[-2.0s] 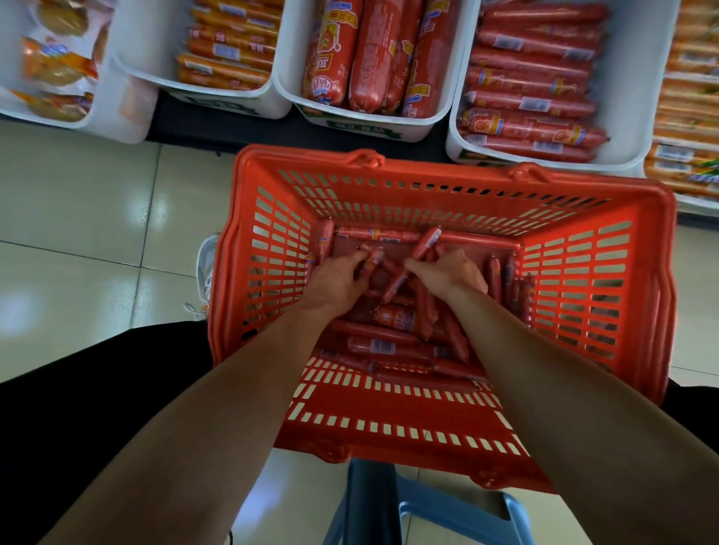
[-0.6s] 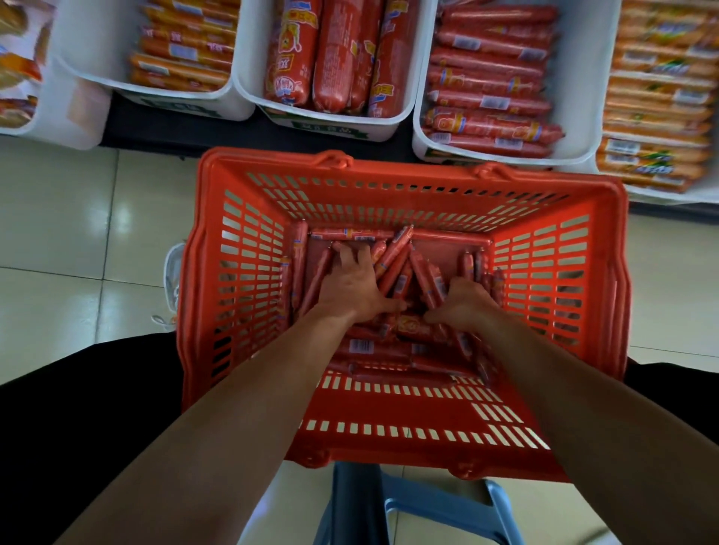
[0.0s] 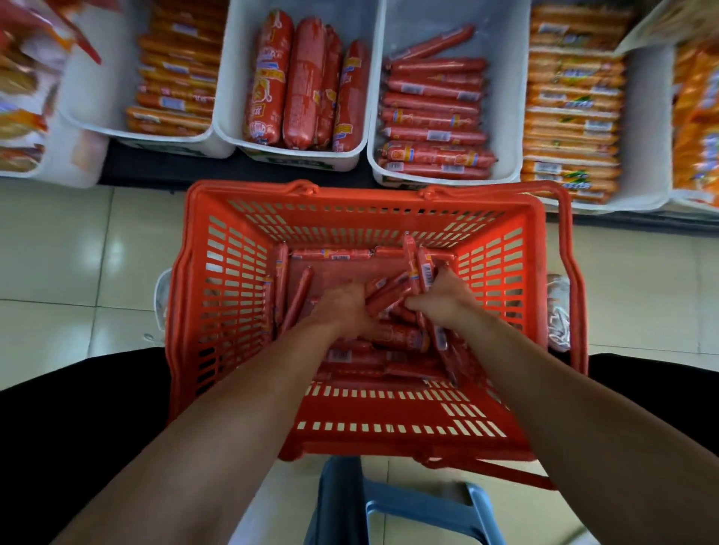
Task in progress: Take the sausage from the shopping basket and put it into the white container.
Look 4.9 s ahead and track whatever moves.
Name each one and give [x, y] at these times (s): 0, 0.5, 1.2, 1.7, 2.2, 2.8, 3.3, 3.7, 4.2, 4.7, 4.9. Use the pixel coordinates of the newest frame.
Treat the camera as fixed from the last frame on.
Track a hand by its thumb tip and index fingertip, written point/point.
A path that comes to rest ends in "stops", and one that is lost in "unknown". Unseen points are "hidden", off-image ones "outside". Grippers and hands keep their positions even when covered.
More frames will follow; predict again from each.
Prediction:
bunch of thin red sausages: [380, 296] [295, 253] [308, 86] [308, 88] [436, 73] [437, 76] [444, 78] [443, 83] [443, 83] hidden hidden
bunch of thin red sausages: [428, 294] [449, 249] [438, 117] [432, 120] [437, 140] stops
thick red sausage: [393, 335] [393, 335] [393, 335] [393, 335] [393, 335] [393, 335] [393, 335] [393, 335] [393, 335] [373, 326] [386, 319]
left hand: [394, 337]/[374, 285] [298, 305]/[277, 252] [321, 129]/[296, 79] [324, 124]/[293, 69] [426, 111]/[424, 64] [440, 120]/[424, 67] [428, 140]/[453, 77] [404, 168]/[401, 136] [314, 348]/[303, 307] [329, 364]/[326, 348] [341, 370]/[339, 339]
right hand: [403, 302]/[424, 286] [422, 282]/[434, 233] [435, 145]/[415, 91] [437, 137]/[420, 82] [517, 143]/[521, 116] [511, 136]/[519, 117] [517, 131]/[524, 123] [504, 157]/[519, 133] [401, 328]/[414, 303] [386, 355]/[398, 314] [392, 345]/[405, 314]

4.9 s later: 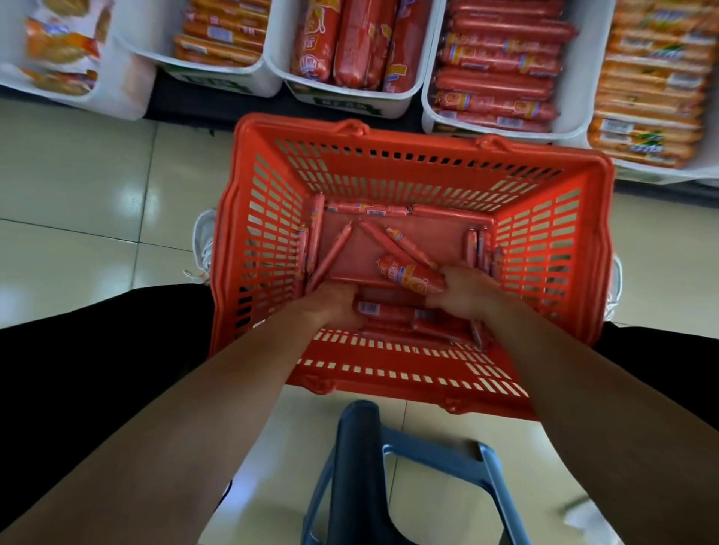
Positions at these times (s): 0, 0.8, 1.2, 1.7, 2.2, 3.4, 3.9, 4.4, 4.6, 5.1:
thick red sausage: [417, 279] [437, 262] [451, 153] [400, 28] [392, 34] stops
thick red sausage: [385, 312] [361, 300] [324, 190] [276, 39] outside [334, 20] stops
bunch of thin red sausages: [316, 245] [316, 245] [316, 245] [316, 245] [316, 245] [324, 246] [329, 254] [335, 248] [331, 250] [329, 245]
bunch of thin red sausages: [479, 258] [479, 258] [479, 258] [479, 258] [479, 258] [455, 270] [441, 269] [436, 270] [423, 257] [400, 252]
left hand: [369, 322]/[369, 293] [364, 315]/[351, 287] [310, 239]/[301, 187] [275, 79]/[250, 37] [358, 32]/outside [346, 275]/[309, 230] [349, 274]/[306, 227] [348, 268]/[317, 234] [345, 265]/[308, 234] [338, 256]/[305, 240]
right hand: [423, 302]/[437, 275] [433, 287]/[448, 275] [457, 208]/[477, 169] [387, 37]/[415, 27] [427, 88]/[432, 70] [435, 301]/[470, 262] [429, 300]/[470, 259] [420, 288]/[449, 268] [406, 270]/[437, 250] [385, 272]/[420, 245]

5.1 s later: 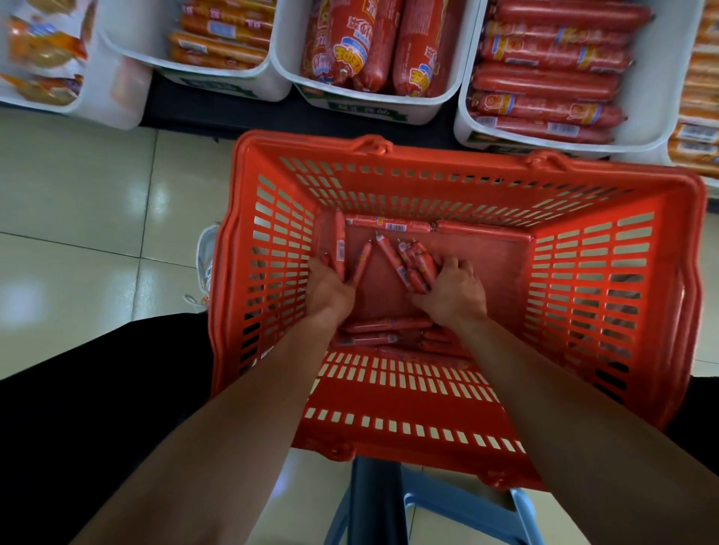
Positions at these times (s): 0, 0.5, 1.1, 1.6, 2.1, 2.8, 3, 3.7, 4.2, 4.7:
bunch of thin red sausages: [344, 264] [360, 263] [351, 258] [361, 191] [344, 21] [632, 4] [601, 32] [574, 48] [577, 43] [589, 28]
bunch of thin red sausages: [422, 272] [425, 278] [436, 282] [569, 200] [543, 37] [547, 97] stops
left hand: [354, 277]/[317, 257] [368, 287]/[334, 257] [360, 288]/[344, 262] [371, 255]/[360, 205] [365, 73]/[358, 13] [602, 60]/outside [568, 90]/outside [564, 90]/[581, 18] [570, 36]/[582, 1] [528, 64]/[528, 25]
right hand: [406, 295]/[446, 264] [411, 306]/[444, 274] [421, 308]/[437, 279] [535, 247]/[564, 159] [531, 79]/outside outside [687, 45]/outside [620, 57]/outside [629, 48]/outside [644, 70]/[671, 20]

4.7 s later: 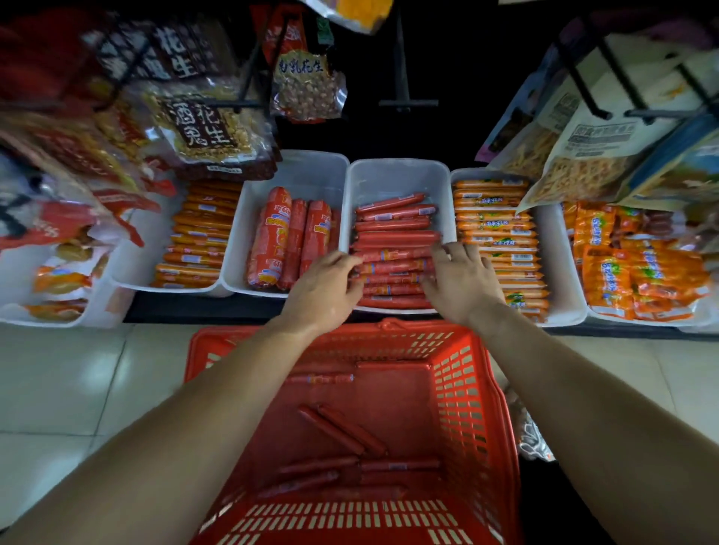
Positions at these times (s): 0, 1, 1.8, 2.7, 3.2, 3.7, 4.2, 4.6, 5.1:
bunch of thin red sausages: [309, 475] [316, 474] [313, 435] [317, 391] [332, 388] [318, 406] [302, 412] [323, 386] [351, 387]
bunch of thin red sausages: [400, 471] [387, 472] [381, 440] [377, 381] [376, 388] [374, 410] [389, 385] [385, 449] [387, 449]
left hand: [361, 280]/[361, 259] [307, 502]/[312, 451] [308, 457]/[301, 426] [304, 416]/[303, 384] [330, 426]/[323, 370] [317, 436]/[303, 399] [301, 443]/[290, 417] [318, 407]/[310, 392] [342, 409]/[340, 381]
right hand: [424, 275]/[433, 249] [371, 503]/[386, 451] [377, 479]/[370, 428] [375, 406]/[371, 360] [365, 425]/[378, 367] [374, 432]/[380, 396] [388, 414]/[397, 388] [380, 468]/[379, 434] [384, 468]/[388, 436]

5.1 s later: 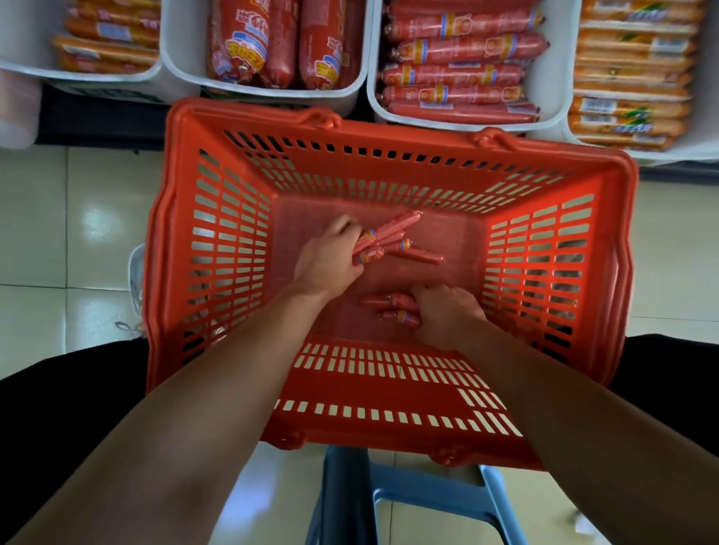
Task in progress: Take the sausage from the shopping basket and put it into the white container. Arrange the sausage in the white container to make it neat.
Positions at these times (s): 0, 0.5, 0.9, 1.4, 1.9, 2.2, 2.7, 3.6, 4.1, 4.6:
bunch of thin red sausages: [372, 242] [362, 242] [329, 260] [263, 185] outside outside outside outside outside outside
bunch of thin red sausages: [409, 308] [423, 282] [430, 256] [491, 152] [448, 26] [456, 57] [467, 55] [467, 55] [467, 55] [448, 62]
left hand: [360, 266]/[358, 233] [349, 270]/[341, 240] [334, 299]/[317, 280] [285, 268]/[257, 232] [253, 92]/[223, 64] [285, 56]/[253, 21] outside outside outside outside
right hand: [407, 328]/[411, 295] [425, 306]/[434, 278] [427, 290]/[440, 264] [491, 215]/[514, 152] [440, 86]/[451, 4] [483, 81]/[486, 13] [584, 71]/[579, 41] [541, 28]/outside [547, 9]/outside [444, 27]/outside

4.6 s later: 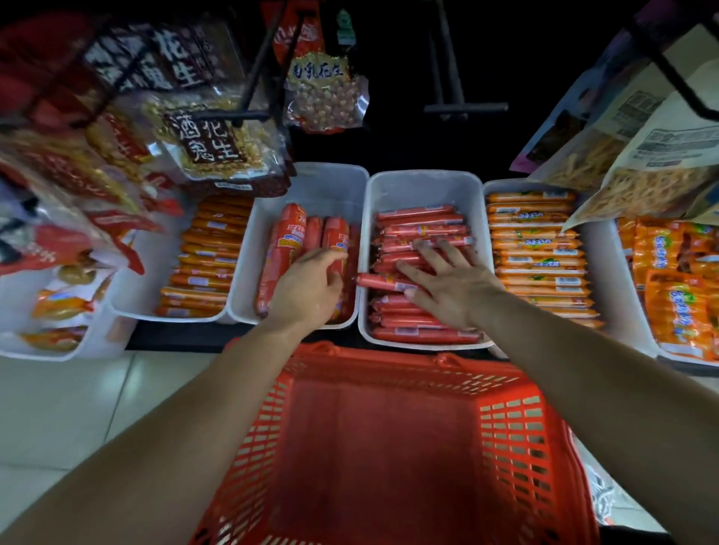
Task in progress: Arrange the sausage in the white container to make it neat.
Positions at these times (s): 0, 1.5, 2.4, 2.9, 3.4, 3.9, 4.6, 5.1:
bunch of thin red sausages: [421, 242] [418, 224] [415, 216] [428, 215] [424, 212] [419, 211] [423, 217] [423, 217]
left hand: [335, 272]/[346, 254] [353, 268]/[361, 254] [354, 262]/[362, 250] [413, 214]/[385, 200] [407, 203]/[401, 205] [403, 206]/[395, 186] [363, 271]/[360, 248] [363, 270]/[361, 248]
right hand: [406, 288]/[399, 257] [398, 237]/[406, 203] [439, 227]/[417, 197] [440, 230]/[444, 191] [434, 228]/[429, 194] [429, 231]/[442, 196] [379, 278]/[371, 265] [395, 310]/[371, 300]

